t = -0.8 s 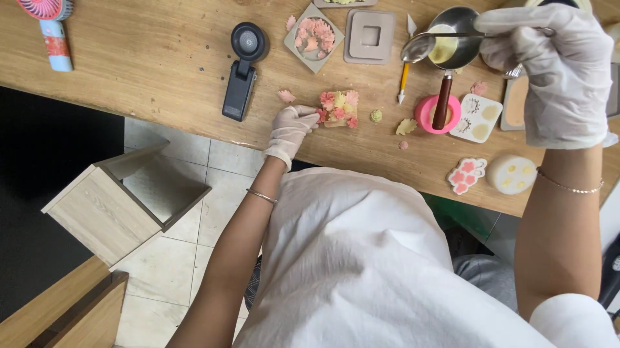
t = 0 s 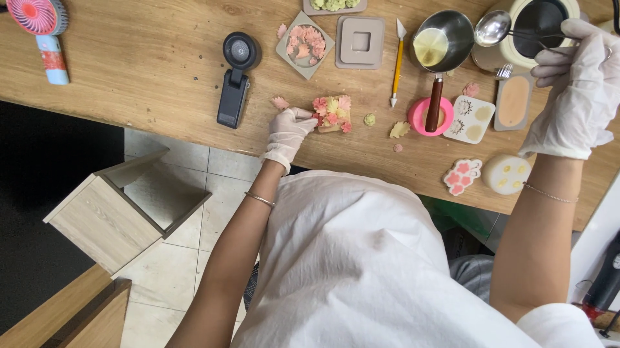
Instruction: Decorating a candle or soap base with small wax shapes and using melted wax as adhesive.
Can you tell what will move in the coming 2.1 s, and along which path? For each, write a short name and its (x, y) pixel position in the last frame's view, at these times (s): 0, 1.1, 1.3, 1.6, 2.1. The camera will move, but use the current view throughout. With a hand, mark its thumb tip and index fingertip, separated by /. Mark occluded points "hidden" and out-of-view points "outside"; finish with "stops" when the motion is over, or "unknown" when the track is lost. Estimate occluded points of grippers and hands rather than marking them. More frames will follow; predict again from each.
long-handled metal spoon: (535, 35) (463, 46) (454, 48) (453, 50) (454, 44)
right hand: (593, 46)/(565, 47) (501, 39)/(498, 35) (492, 43)/(491, 39) (490, 52)/(493, 41) (508, 76)/(506, 69)

